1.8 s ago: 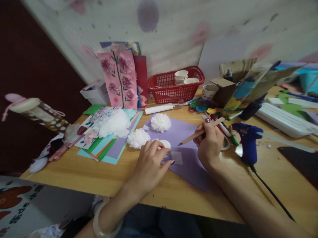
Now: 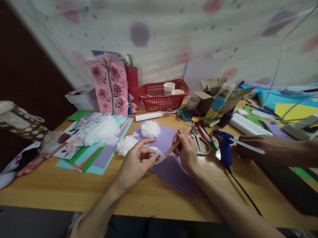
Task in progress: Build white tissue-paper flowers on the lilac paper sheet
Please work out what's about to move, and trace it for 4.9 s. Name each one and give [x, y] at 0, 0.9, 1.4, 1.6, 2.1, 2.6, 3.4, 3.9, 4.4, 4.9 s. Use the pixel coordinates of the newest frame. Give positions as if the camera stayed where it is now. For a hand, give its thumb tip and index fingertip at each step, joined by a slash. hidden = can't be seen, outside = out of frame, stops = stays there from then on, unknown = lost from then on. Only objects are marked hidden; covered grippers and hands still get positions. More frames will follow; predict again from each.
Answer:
wooden pencil: [176, 144] [175, 147] [173, 147] [173, 146] [174, 145] [178, 142] [176, 144] [175, 143] [178, 140] [164, 145]
white tissue-paper square: [157, 155] [162, 162] [161, 164] [159, 163] [159, 163] [157, 162] [159, 162] [158, 160] [143, 149] [151, 157]
left hand: [160, 156]/[155, 142] [159, 161]/[159, 144] [159, 160]/[160, 145] [159, 161]/[158, 146] [161, 162]/[157, 145] [158, 162]/[156, 145] [159, 156]/[159, 144] [159, 156]/[156, 144] [146, 148]/[143, 141] [149, 154]/[151, 146]
right hand: [178, 131]/[175, 143] [172, 132]/[173, 146] [172, 133]/[172, 146] [174, 131]/[173, 145] [176, 130]/[173, 143] [181, 129]/[179, 139] [178, 131]/[176, 141] [178, 129]/[174, 141] [183, 127]/[176, 139] [161, 138]/[160, 148]

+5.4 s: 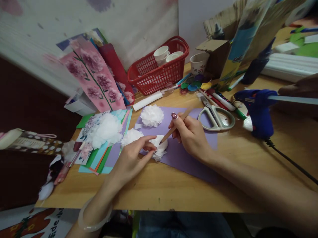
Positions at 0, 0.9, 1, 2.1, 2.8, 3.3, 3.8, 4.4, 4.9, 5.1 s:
wooden pencil: [174, 128] [170, 135] [170, 135] [178, 144] [173, 138] [174, 143] [170, 133] [153, 152] [151, 150] [151, 150]
left hand: [152, 151]/[156, 138] [152, 154]/[158, 143] [152, 154]/[159, 143] [144, 163]/[150, 156] [144, 162]/[149, 156] [144, 162]/[149, 156] [144, 162]/[150, 157] [143, 161]/[149, 156] [142, 159]/[149, 156] [142, 157]/[148, 156]
right hand: [173, 113]/[170, 128] [165, 129]/[168, 142] [165, 131]/[167, 143] [169, 141]/[168, 153] [167, 133]/[165, 146] [166, 140]/[164, 149] [164, 129]/[162, 139] [157, 158]/[155, 161] unknown

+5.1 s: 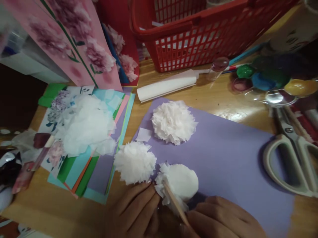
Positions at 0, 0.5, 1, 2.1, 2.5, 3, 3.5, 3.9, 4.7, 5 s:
wooden pencil: outside outside hidden hidden outside hidden [208, 112] [174, 118] [192, 113] [86, 112]
lilac paper sheet: [211, 171] [211, 171] [211, 171] [205, 195] [186, 214] outside outside [177, 234] [187, 222] [200, 207]
gray-handled scissors: [293, 155] [293, 155] [293, 155] [293, 155] [281, 189] outside hidden hidden hidden hidden
small white tissue scrap: [144, 135] [144, 135] [144, 135] [144, 135] [144, 135] [144, 135] [144, 135] [170, 146] [180, 141] [111, 139]
left hand: [151, 200]/[160, 196] [152, 205]/[162, 198] [104, 225]/[99, 206] [158, 222]/[149, 187] outside/[124, 215] outside/[136, 221] [125, 212]/[121, 205] [131, 199]/[132, 192] [139, 179]/[142, 180] [147, 165]/[153, 164]

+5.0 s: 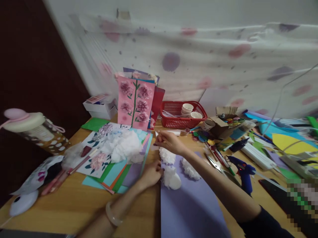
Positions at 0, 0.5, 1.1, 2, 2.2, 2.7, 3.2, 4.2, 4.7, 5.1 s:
wooden pencil: [158, 135] [155, 151] [154, 175] [153, 156] stops
blue hot glue gun: [244, 172] [244, 172] [244, 172] [277, 187] [297, 204] [276, 202] [252, 203] [192, 186] [191, 189] [188, 190]
small white tissue scrap: [155, 147] [136, 160] stops
left hand: [160, 170]/[164, 169] [161, 167]/[162, 165] [154, 168]/[155, 164] [149, 167]/[156, 164] [149, 166]/[155, 165] [151, 166]/[156, 166] [172, 175]/[175, 167] [167, 167]/[172, 168] stops
right hand: [154, 143]/[161, 142] [150, 143]/[151, 147] [251, 193]/[255, 195] [258, 176]/[257, 182] [280, 189]/[271, 190] [267, 190]/[257, 196] [246, 193]/[235, 202] [183, 183]/[186, 191] [183, 187]/[183, 193] [179, 188]/[185, 198]

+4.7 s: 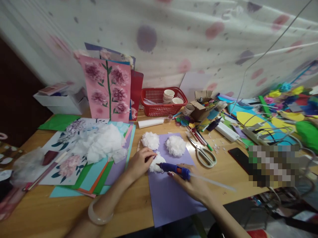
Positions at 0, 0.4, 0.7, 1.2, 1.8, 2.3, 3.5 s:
blue hot glue gun: [178, 171] [175, 173] [174, 173] [175, 175] [177, 165] [176, 160] [177, 159]
right hand: [170, 172]/[171, 177] [167, 173]/[173, 181] [166, 173]/[174, 181] [166, 177]/[174, 184] [169, 168]/[175, 177] [169, 161]/[177, 169] [169, 160]/[177, 170]

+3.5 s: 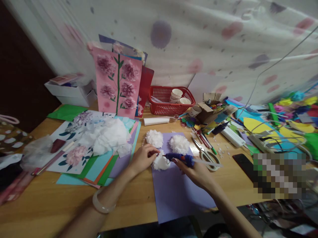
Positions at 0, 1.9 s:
blue hot glue gun: [182, 159] [188, 180]
right hand: [174, 160]/[181, 170] [175, 179]/[180, 183]

